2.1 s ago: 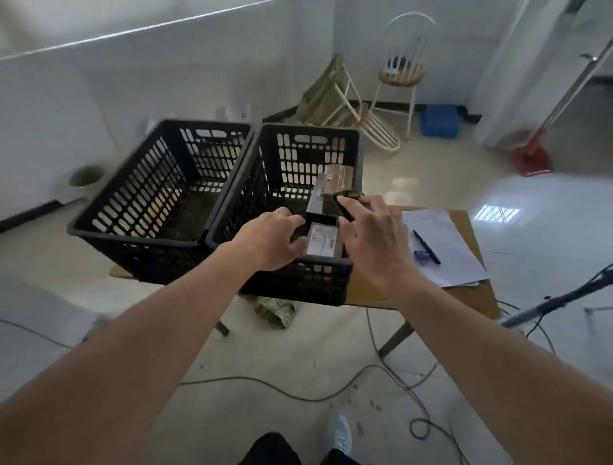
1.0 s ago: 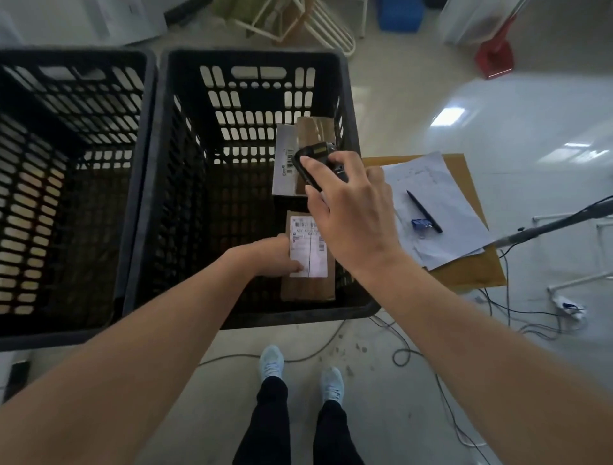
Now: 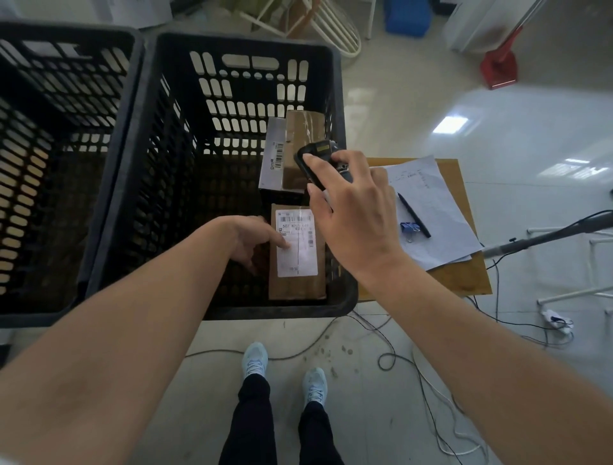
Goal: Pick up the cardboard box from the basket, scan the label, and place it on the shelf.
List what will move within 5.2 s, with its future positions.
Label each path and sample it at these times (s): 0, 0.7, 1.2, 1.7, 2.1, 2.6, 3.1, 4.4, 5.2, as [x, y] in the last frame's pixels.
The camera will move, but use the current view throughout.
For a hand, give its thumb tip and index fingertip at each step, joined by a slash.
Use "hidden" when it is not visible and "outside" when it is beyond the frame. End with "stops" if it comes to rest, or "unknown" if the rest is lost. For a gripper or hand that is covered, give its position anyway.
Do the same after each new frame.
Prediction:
black handheld barcode scanner: [321, 161] [305, 165] [279, 190] [267, 184] [239, 185] [218, 178] [196, 116] hidden hidden
long brown cardboard box with white label: [297, 252] [280, 240] [227, 209] [188, 162] [113, 128] [24, 114] outside hidden hidden
left hand: [290, 248]/[279, 232] [271, 226]/[262, 200] [235, 196]/[212, 155] [199, 155]/[188, 99] [134, 102]/[133, 33] [44, 52]/[81, 17] outside unknown
right hand: [317, 184]/[316, 149] [304, 182]/[306, 145] [271, 193]/[271, 162] [255, 193]/[259, 158] [238, 201]/[234, 158] [220, 205]/[211, 163] [191, 130]/[187, 83] unknown

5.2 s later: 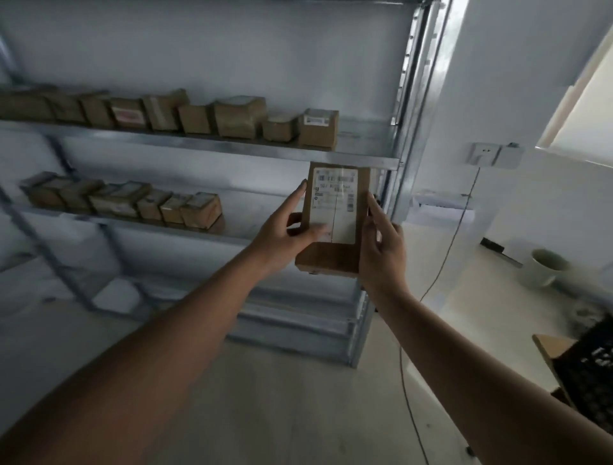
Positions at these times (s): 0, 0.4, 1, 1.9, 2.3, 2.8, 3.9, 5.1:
black handheld barcode scanner: [401, 209] [290, 189] [251, 190] hidden hidden [248, 205] [272, 191] outside
long brown cardboard box with white label: [334, 218] [257, 196] [226, 190] [221, 200] [225, 202] [227, 198] [206, 181] hidden
left hand: [327, 225]/[305, 181] [254, 203]/[238, 174] [224, 197]/[215, 180] [224, 210]/[223, 197] [226, 210]/[224, 199] [228, 208]/[229, 194] [252, 186]/[258, 180] outside
right hand: [369, 218]/[373, 194] [286, 197]/[290, 181] [248, 194]/[251, 187] [242, 209]/[245, 205] [244, 208]/[248, 204] [247, 203]/[251, 200] [267, 194]/[274, 184] outside

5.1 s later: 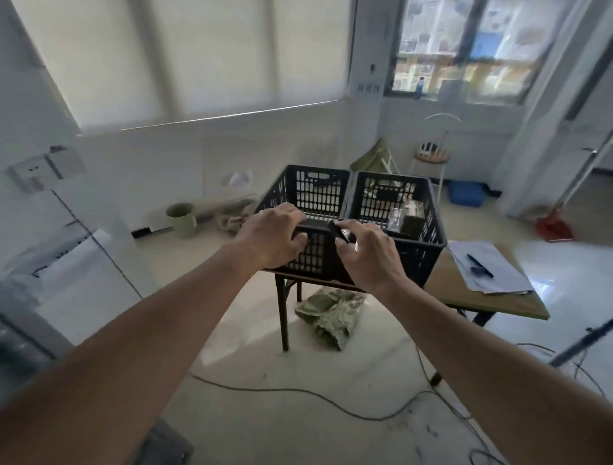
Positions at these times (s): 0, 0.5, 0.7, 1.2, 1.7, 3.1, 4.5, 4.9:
black handheld barcode scanner: [342, 232] [416, 203] [428, 196] [439, 188] [439, 185] [438, 181] [421, 174] [414, 172]
small brown cardboard box with handwritten numbers: [413, 215] [413, 215] [413, 215] [413, 215] [415, 212] [401, 216] [394, 199] [388, 171]
left hand: [307, 232]/[303, 216] [388, 205]/[386, 192] [408, 199]/[404, 188] [415, 199]/[414, 190] [420, 209]/[418, 197] [411, 184]/[396, 204] [394, 191]/[387, 188] [389, 179]/[379, 159]
right hand: [340, 237]/[340, 221] [414, 207]/[415, 197] [428, 200]/[429, 191] [437, 191]/[439, 186] [437, 187]/[440, 183] [435, 184]/[438, 180] [421, 175]/[422, 169] [413, 173]/[409, 167]

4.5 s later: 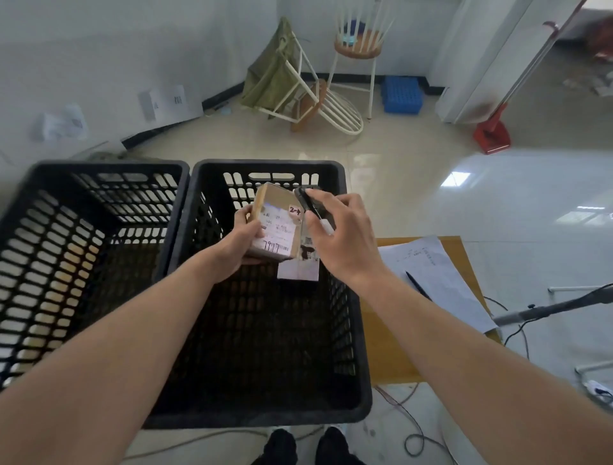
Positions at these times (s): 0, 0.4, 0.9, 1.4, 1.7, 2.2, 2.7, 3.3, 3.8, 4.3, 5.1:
black handheld barcode scanner: [310, 204] [287, 224] [261, 243] [257, 241] [250, 239] [253, 239] [285, 256] [318, 303] [300, 325] [144, 254] hidden
small brown cardboard box with handwritten numbers: [276, 222] [242, 183] [198, 152] [184, 139] [181, 135] [184, 133] [204, 146] [206, 194] [186, 216] outside hidden
left hand: [263, 234]/[257, 207] [240, 224]/[211, 166] [200, 195]/[161, 120] [183, 177]/[154, 104] [176, 174]/[150, 101] [174, 172]/[156, 99] [197, 188]/[176, 114] [200, 236]/[160, 159] [179, 263]/[133, 184] [18, 396]/outside unknown
right hand: [309, 210]/[311, 186] [283, 229]/[273, 207] [257, 248]/[243, 230] [252, 249]/[240, 228] [245, 247]/[233, 225] [249, 245]/[237, 226] [283, 267]/[264, 243] [322, 312]/[291, 289] [307, 335]/[276, 310] [148, 270]/[123, 209] unknown

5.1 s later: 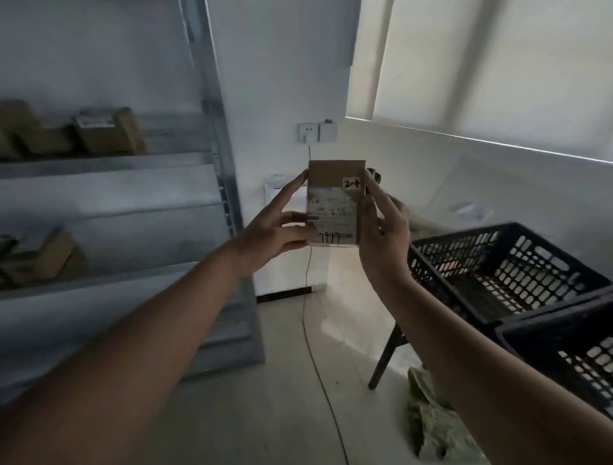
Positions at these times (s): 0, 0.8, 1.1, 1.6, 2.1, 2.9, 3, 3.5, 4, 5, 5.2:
black handheld barcode scanner: [374, 179] [114, 188] [99, 198] [83, 221] [93, 228] [105, 237] [103, 236] [93, 223] [78, 211] [210, 288] [319, 332]
small brown cardboard box with handwritten numbers: [335, 203] [83, 214] [76, 222] [61, 240] [76, 244] [85, 251] [85, 250] [70, 242] [35, 247] hidden hidden
left hand: [316, 234]/[310, 174] [90, 248]/[47, 189] [80, 251]/[42, 210] [52, 261]/[40, 226] [61, 262]/[63, 232] [67, 264]/[68, 236] [68, 263]/[64, 235] [66, 238]/[62, 219] [48, 220]/[52, 219] [191, 270]/[215, 248] [291, 298]/[309, 275]
right hand: [368, 199]/[370, 174] [113, 202]/[109, 184] [99, 210]/[93, 195] [77, 227]/[79, 219] [82, 230]/[92, 226] [97, 240]/[102, 232] [96, 239]/[101, 231] [91, 227]/[92, 217] [75, 217]/[76, 206] [196, 298]/[217, 269] [302, 340]/[328, 306]

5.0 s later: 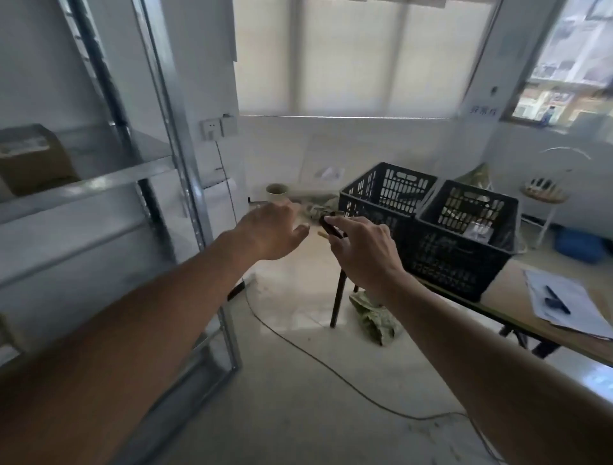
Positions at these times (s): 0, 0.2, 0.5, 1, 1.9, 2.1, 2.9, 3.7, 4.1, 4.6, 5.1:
black handheld barcode scanner: [333, 225] [411, 213] [465, 202] [497, 198] [487, 220] [486, 222] [491, 220] [492, 217] [489, 216] [491, 208] [496, 195]
white box with barcode: [478, 232] [478, 232] [478, 232] [478, 232] [478, 232] [478, 232] [477, 232] [475, 234] [475, 228] [476, 212] [483, 186]
left hand: [309, 223]/[299, 209] [381, 209]/[370, 199] [439, 200]/[431, 190] [472, 198]/[469, 192] [468, 224]/[465, 223] [469, 233]/[465, 232] [473, 242]/[468, 241] [464, 241]/[457, 236] [471, 229]/[462, 225] [467, 207]/[467, 205] [476, 185]/[480, 176]
right hand: [331, 235]/[326, 214] [408, 220]/[404, 202] [463, 209]/[462, 195] [494, 202]/[498, 194] [483, 220]/[488, 218] [481, 222]/[487, 220] [487, 220]/[491, 217] [488, 218]/[493, 215] [486, 216]/[492, 213] [487, 205]/[488, 203] [496, 195]/[493, 190]

